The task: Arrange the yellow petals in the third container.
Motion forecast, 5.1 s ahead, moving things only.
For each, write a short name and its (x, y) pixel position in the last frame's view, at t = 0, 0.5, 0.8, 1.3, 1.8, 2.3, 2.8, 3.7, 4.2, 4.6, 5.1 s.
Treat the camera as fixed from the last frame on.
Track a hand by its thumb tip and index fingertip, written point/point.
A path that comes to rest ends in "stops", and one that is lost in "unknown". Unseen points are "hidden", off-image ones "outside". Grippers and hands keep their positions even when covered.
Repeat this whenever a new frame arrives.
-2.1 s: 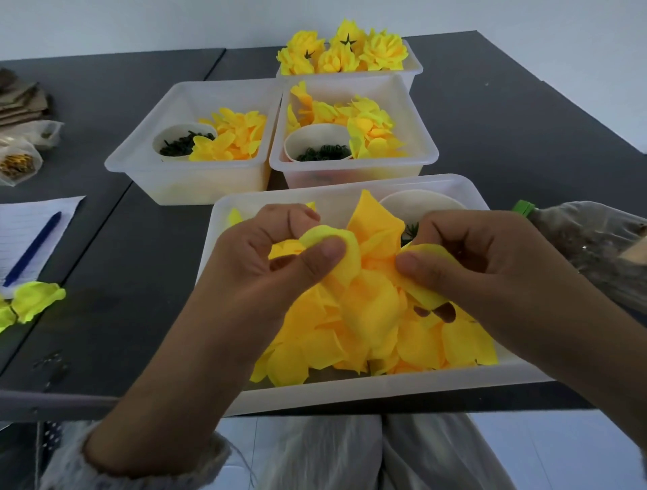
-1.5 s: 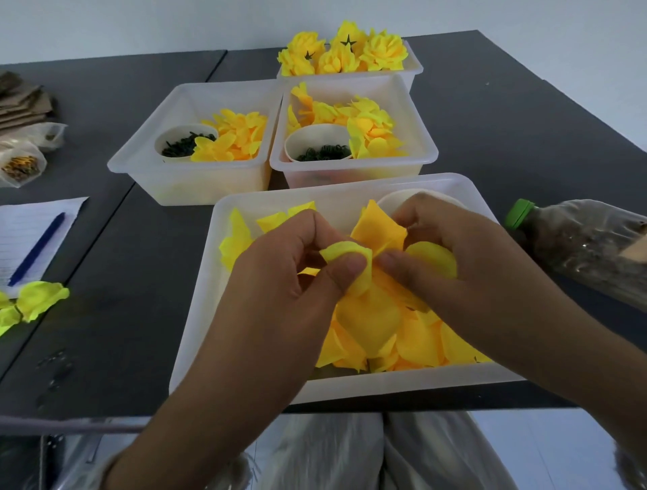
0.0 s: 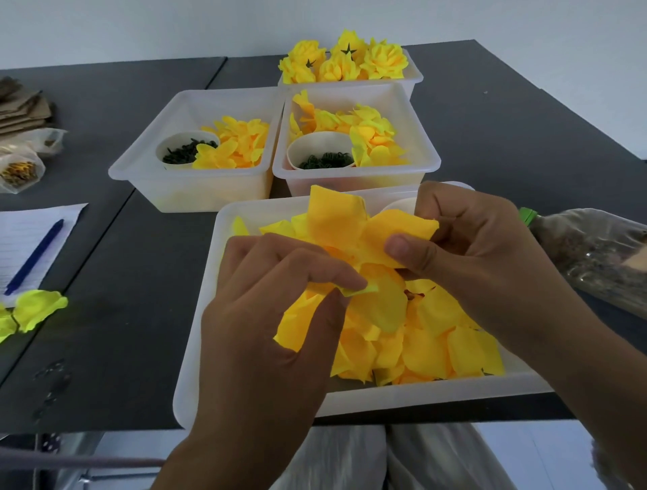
stack of yellow-orange fabric petals: (359, 258) (362, 256) (337, 280) (345, 301) (346, 307) (329, 316) (326, 310) (345, 309) (347, 318) (376, 316) (360, 286)
left hand: (348, 285)/(357, 269) (342, 285)/(339, 218) (342, 270)/(343, 257) (367, 289)/(363, 283) (358, 296)/(357, 306) (344, 304)/(353, 314) (351, 297)/(355, 292) (377, 292)/(368, 300) (378, 303)/(372, 304) (365, 270)/(377, 289) (351, 245)/(349, 263)
right hand: (391, 237)/(403, 251) (398, 237)/(416, 255) (384, 252)/(379, 287) (369, 278)/(364, 292) (353, 274)/(384, 310) (346, 298)/(366, 338) (367, 288)/(357, 310) (396, 318)/(366, 312) (384, 326)/(384, 327) (377, 263)/(404, 311) (375, 271)/(382, 306)

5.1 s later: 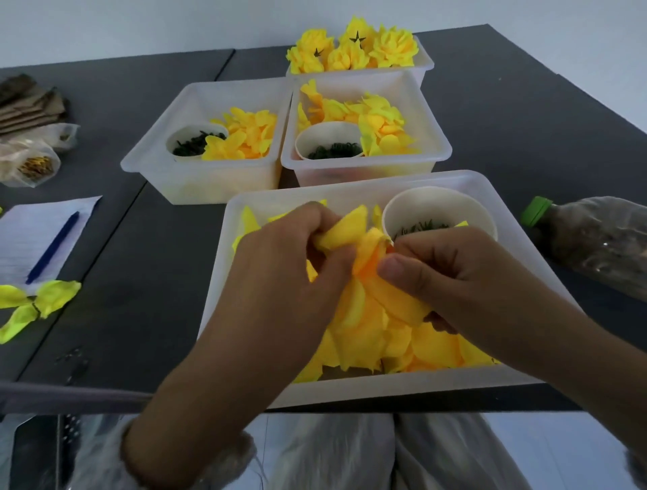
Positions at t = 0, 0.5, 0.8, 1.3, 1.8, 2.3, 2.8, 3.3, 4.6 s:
stack of yellow-orange fabric petals: (369, 273) (425, 289) (435, 287) (402, 269) (358, 347) (490, 307) (418, 229) (384, 267) (462, 259)
yellow four-lobed fabric petal: hidden (257, 215) (286, 230) (299, 241) (352, 266) (288, 268) hidden hidden hidden
left hand: (360, 232)/(358, 250) (245, 187)/(267, 190) (283, 203)/(294, 205) (329, 195)/(309, 238) (374, 195)/(356, 281) (285, 190)/(261, 244) (414, 214)/(407, 206) (398, 259)/(389, 234) (280, 209)/(277, 226)
right hand: (384, 257)/(391, 293) (428, 285)/(450, 306) (445, 270)/(460, 244) (414, 251)/(399, 257) (329, 274)/(333, 303) (461, 255)/(459, 261) (428, 227)/(425, 198) (420, 296)/(412, 316) (494, 236)/(473, 276)

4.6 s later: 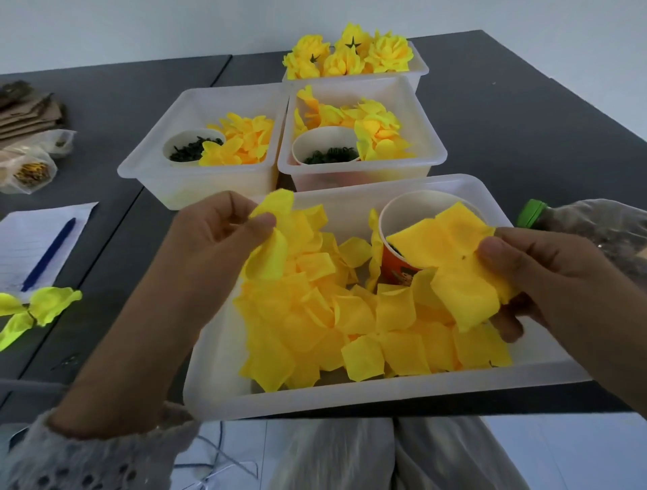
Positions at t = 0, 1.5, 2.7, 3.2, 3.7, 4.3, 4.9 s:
stack of yellow-orange fabric petals: (457, 263) (383, 286) (469, 214) (417, 239) (386, 252) (386, 249) (396, 276)
left hand: (277, 214)/(274, 231) (410, 270)/(420, 260) (301, 221)/(331, 232) (360, 269)/(373, 262) (434, 285)/(430, 220) (418, 287)/(418, 238) (408, 261)/(396, 266)
right hand: (488, 241)/(469, 279) (419, 290)/(431, 320) (511, 234)/(453, 264) (442, 252)/(429, 279) (408, 248)/(397, 282) (420, 274)/(401, 296) (416, 247)/(426, 307)

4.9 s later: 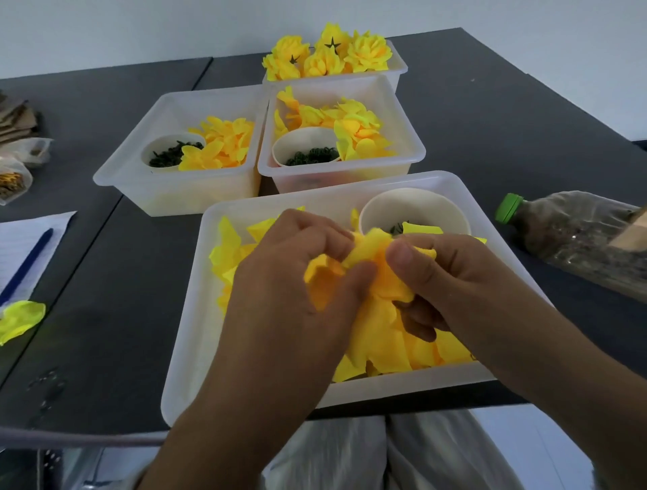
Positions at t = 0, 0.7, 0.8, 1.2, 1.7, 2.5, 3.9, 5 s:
stack of yellow-orange fabric petals: (369, 275) (399, 254) (392, 249) (382, 269) (385, 273) (367, 273) (376, 251) hidden
left hand: (380, 260)/(370, 265) (366, 248)/(368, 184) (363, 231)/(367, 143) (408, 306)/(410, 266) (430, 293)/(413, 279) (337, 231)/(344, 233) (374, 229)/(306, 280) (301, 213)/(304, 183)
right hand: (385, 246)/(400, 305) (439, 270)/(412, 298) (427, 267)/(417, 303) (417, 259)/(398, 306) (397, 241)/(416, 311) (391, 297)/(401, 315) (379, 266)/(374, 274) unknown

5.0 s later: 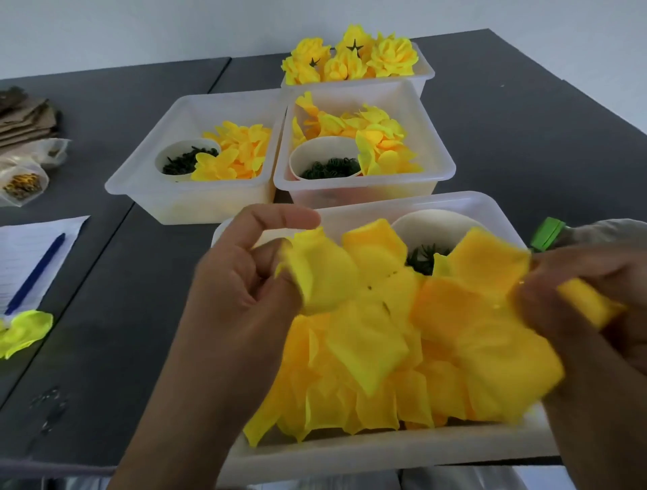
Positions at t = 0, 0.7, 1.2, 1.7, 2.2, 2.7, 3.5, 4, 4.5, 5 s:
stack of yellow-orange fabric petals: hidden (447, 303) (461, 320) (476, 336) (491, 354) (501, 339) (361, 309) (364, 292) (386, 302) (427, 339)
yellow four-lobed fabric petal: (356, 293) (408, 302) (371, 305) (340, 308) (314, 310) hidden hidden hidden hidden hidden
yellow four-lobed fabric petal: hidden hidden hidden hidden (461, 233) (306, 227) hidden hidden hidden hidden
left hand: (325, 255)/(328, 220) (417, 276)/(423, 256) unknown

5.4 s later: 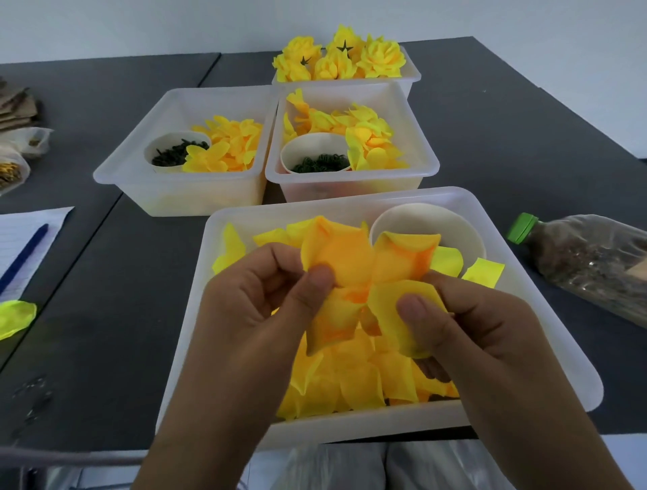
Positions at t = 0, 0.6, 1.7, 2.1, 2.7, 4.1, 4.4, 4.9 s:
stack of yellow-orange fabric petals: (369, 283) (381, 306) (290, 297) (294, 292) (298, 291) (293, 284) (361, 291) (316, 295)
lemon-yellow fabric petal layers: hidden hidden (495, 335) (432, 319) (424, 338) (428, 334) hidden hidden
left hand: (359, 268)/(334, 268) (372, 289)/(387, 262) (285, 253)/(273, 264) (279, 255)/(277, 267) (286, 256)/(284, 267) (303, 266)/(296, 269) (396, 316)/(390, 271) (304, 274)/(294, 271)
right hand: (399, 300)/(403, 346) (375, 308)/(408, 341) (491, 300)/(494, 329) (440, 299)/(441, 315) (412, 316)/(398, 301) (428, 323)/(424, 306) (363, 307)/(347, 320) (368, 307)/(363, 337)

